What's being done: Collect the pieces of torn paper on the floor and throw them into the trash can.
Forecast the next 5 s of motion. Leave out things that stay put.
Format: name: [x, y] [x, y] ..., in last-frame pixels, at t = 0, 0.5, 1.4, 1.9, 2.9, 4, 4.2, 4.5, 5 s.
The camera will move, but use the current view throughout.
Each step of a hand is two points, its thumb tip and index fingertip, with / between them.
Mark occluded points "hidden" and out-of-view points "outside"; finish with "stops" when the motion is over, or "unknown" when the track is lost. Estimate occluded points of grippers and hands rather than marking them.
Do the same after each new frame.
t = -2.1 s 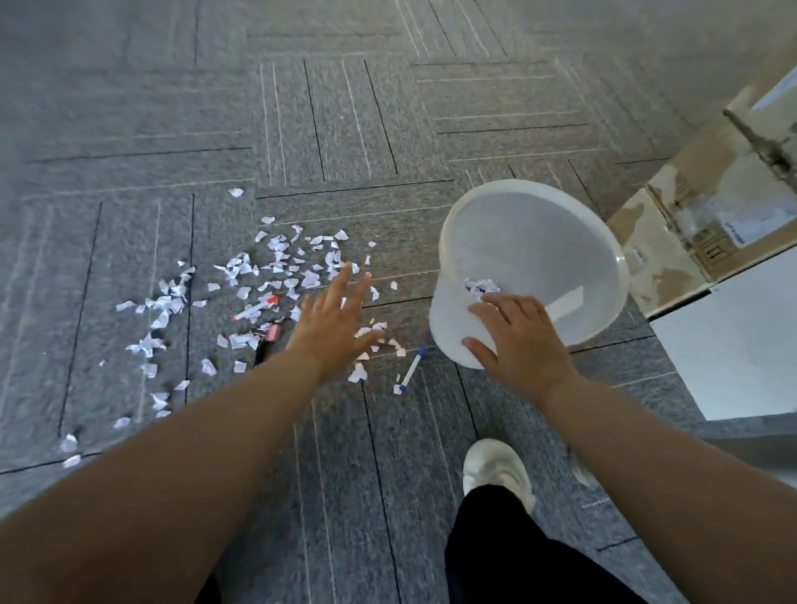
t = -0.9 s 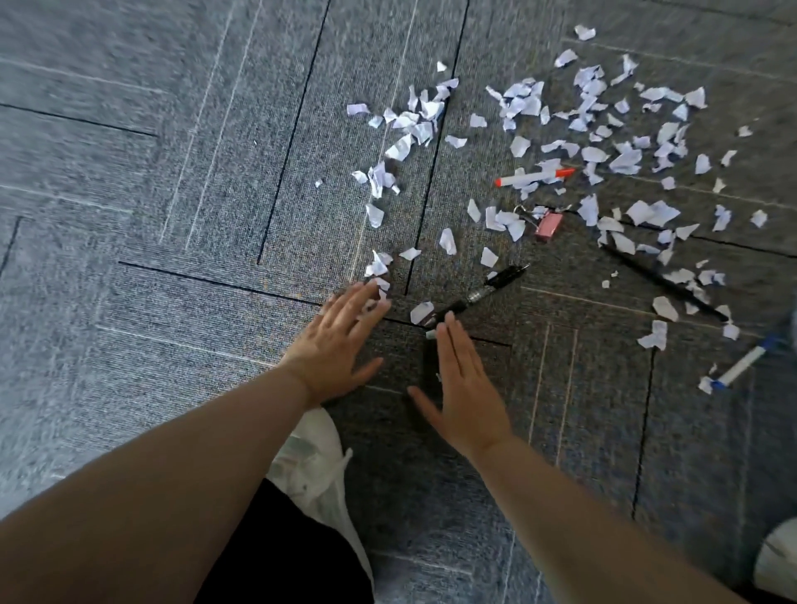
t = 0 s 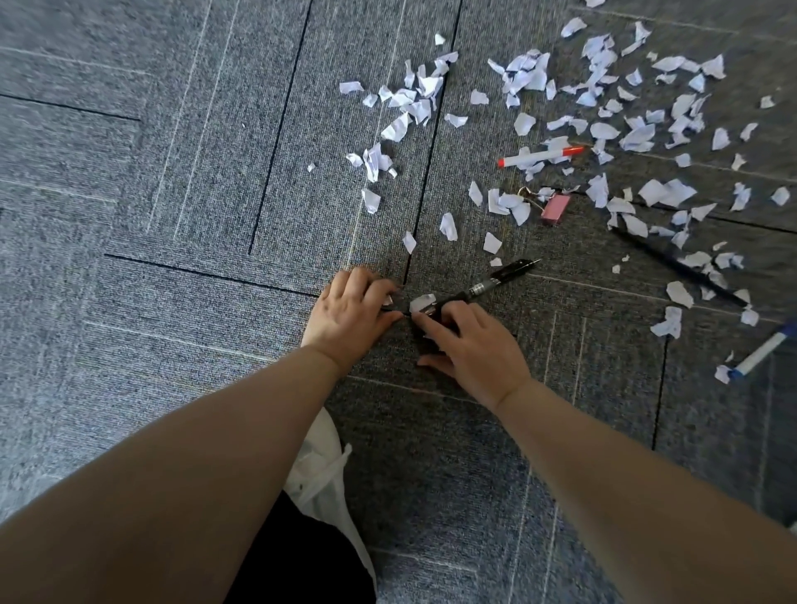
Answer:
bunch of torn white paper scraps: [386, 303] [381, 302] [413, 298] outside outside [556, 95] [549, 93] [525, 125] [585, 161]
left hand: [396, 314]/[381, 294] [382, 311]/[363, 302] [415, 290]/[403, 289] outside outside [497, 115]/[468, 33] [528, 107]/[524, 33] [519, 102]/[514, 83] [603, 106]/[574, 106]
right hand: [422, 349]/[423, 311] [424, 338]/[436, 331] [520, 317]/[537, 327] outside outside [611, 114]/[690, 38] [573, 99]/[609, 10] [572, 118]/[580, 112] [701, 143]/[691, 153]

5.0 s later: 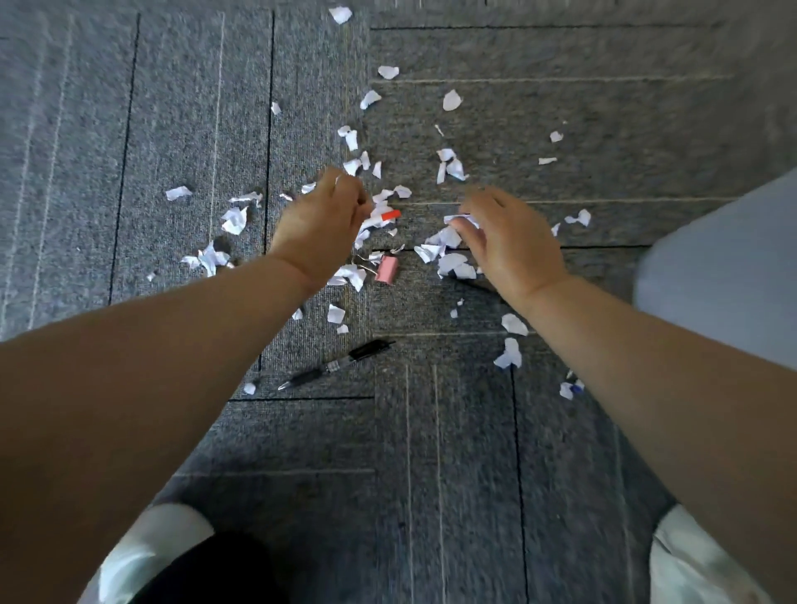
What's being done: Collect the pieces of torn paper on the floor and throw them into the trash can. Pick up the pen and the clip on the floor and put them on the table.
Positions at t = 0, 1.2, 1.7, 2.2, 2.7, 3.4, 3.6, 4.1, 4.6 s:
bunch of torn white paper scraps: [417, 214] outside [356, 252] stops

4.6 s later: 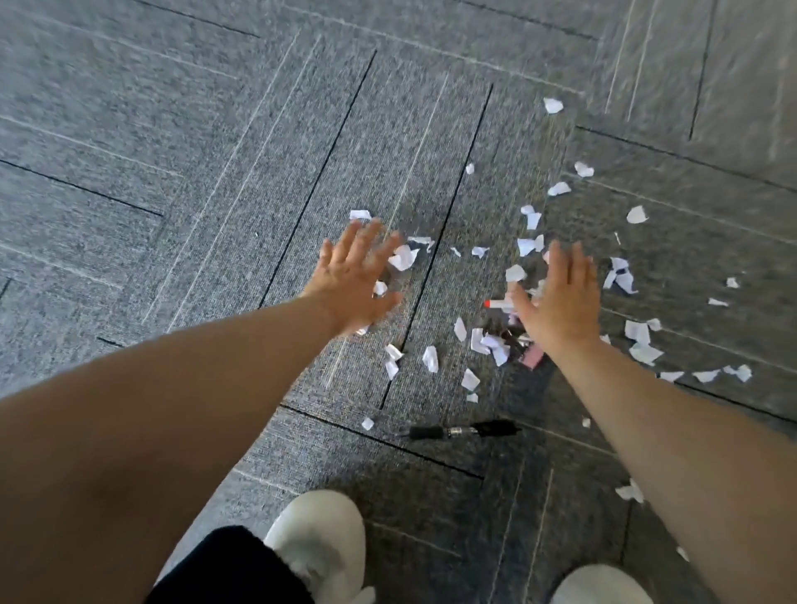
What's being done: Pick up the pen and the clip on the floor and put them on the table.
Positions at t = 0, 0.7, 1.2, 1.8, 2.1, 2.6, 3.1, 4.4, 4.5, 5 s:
white marker with red cap: [508, 304] [491, 333] [519, 334] [545, 312] [537, 317] [484, 451] [497, 505] stops
black click pen with clear barrel: [461, 431] [461, 431] [461, 431] [461, 431] [461, 431] [455, 431] [473, 484] stops
white marker with blue cap: [727, 531] [727, 531] [727, 531] [727, 531] [727, 531] [727, 531] [727, 531] [724, 508] [723, 502] [496, 444]
left hand: [402, 290]/[395, 225] [436, 296]/[448, 242] [432, 327]/[432, 276] [430, 338]/[430, 280] [429, 338]/[429, 280] [430, 338]/[430, 281] [430, 338]/[431, 281] [451, 418]/[451, 365] [441, 414]/[442, 362] [432, 404]/[421, 327]
right hand: [513, 282]/[556, 241] [498, 347]/[499, 333] [534, 342]/[528, 333] [544, 334]/[543, 336] [539, 330]/[536, 316] [488, 462]/[498, 430] [548, 441]/[563, 418] [707, 551]/[712, 525] [717, 541]/[729, 510] [626, 444]/[685, 424]

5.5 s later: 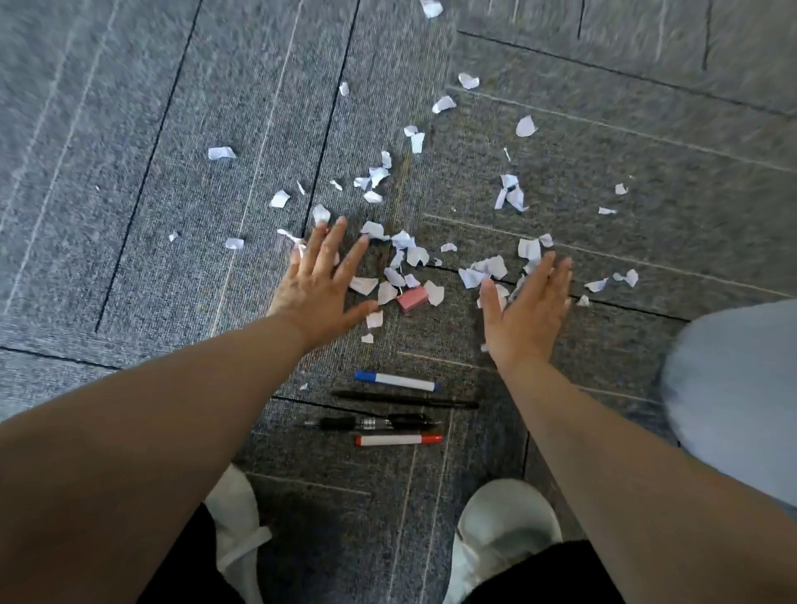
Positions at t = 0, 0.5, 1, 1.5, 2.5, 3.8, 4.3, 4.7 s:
bunch of torn white paper scraps: [430, 268] [416, 253] [416, 274] [422, 277] outside [489, 293] stops
left hand: [380, 300]/[359, 231] [400, 234]/[404, 168] [398, 299]/[402, 253] [391, 266]/[377, 264] unknown
right hand: [486, 279]/[552, 253] [432, 225]/[447, 166] [436, 289]/[445, 274] [465, 286]/[476, 285] outside outside [663, 534]/[675, 522] [667, 530]/[663, 523]

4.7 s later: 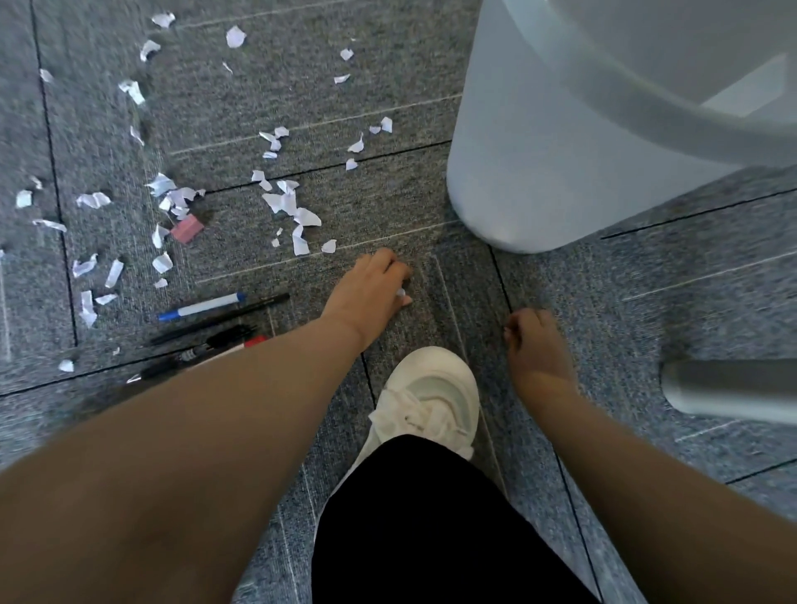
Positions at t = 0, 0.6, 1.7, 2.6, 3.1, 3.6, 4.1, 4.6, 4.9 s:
left hand: [409, 290]/[405, 262] [417, 53]/[386, 82] outside [196, 183]/[173, 143] [183, 166]/[158, 124] [173, 116]/[142, 64] [102, 70]/[51, 22] [97, 107]/[95, 80] [38, 100]/[2, 68]
right hand: [513, 325]/[514, 323] [643, 85]/[610, 119] outside [257, 167]/[282, 119] [245, 154]/[268, 105] [299, 82]/[330, 44] [210, 49]/[215, 10] outside [107, 31]/[91, 2]

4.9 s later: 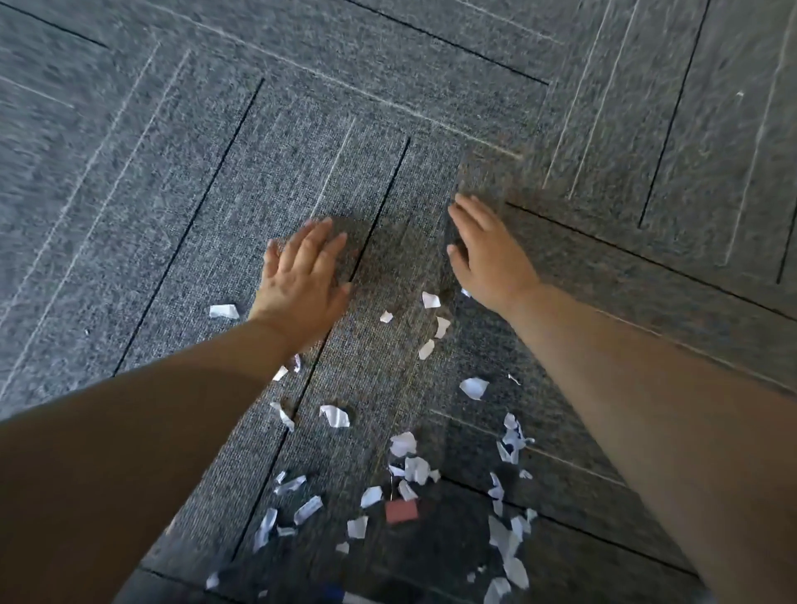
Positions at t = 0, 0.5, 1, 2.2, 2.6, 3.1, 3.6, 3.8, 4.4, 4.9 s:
bunch of torn white paper scraps: [448, 455] [448, 455] [415, 413] [346, 382] [350, 389] [385, 387] [390, 387] [386, 386] [467, 391] outside
left hand: [348, 276]/[337, 223] [297, 322]/[271, 266] [326, 487]/[339, 417] [270, 439]/[257, 373] [281, 470]/[273, 402] [286, 448]/[250, 391] [354, 466]/[357, 392] [349, 446]/[351, 408] [419, 485]/[400, 459] unknown
right hand: [449, 243]/[452, 200] [449, 281]/[468, 236] [417, 454]/[415, 424] [366, 375]/[369, 344] [343, 430]/[342, 408] [405, 425]/[433, 378] [352, 454]/[365, 370] [374, 432]/[382, 404] [520, 507]/[532, 499] unknown

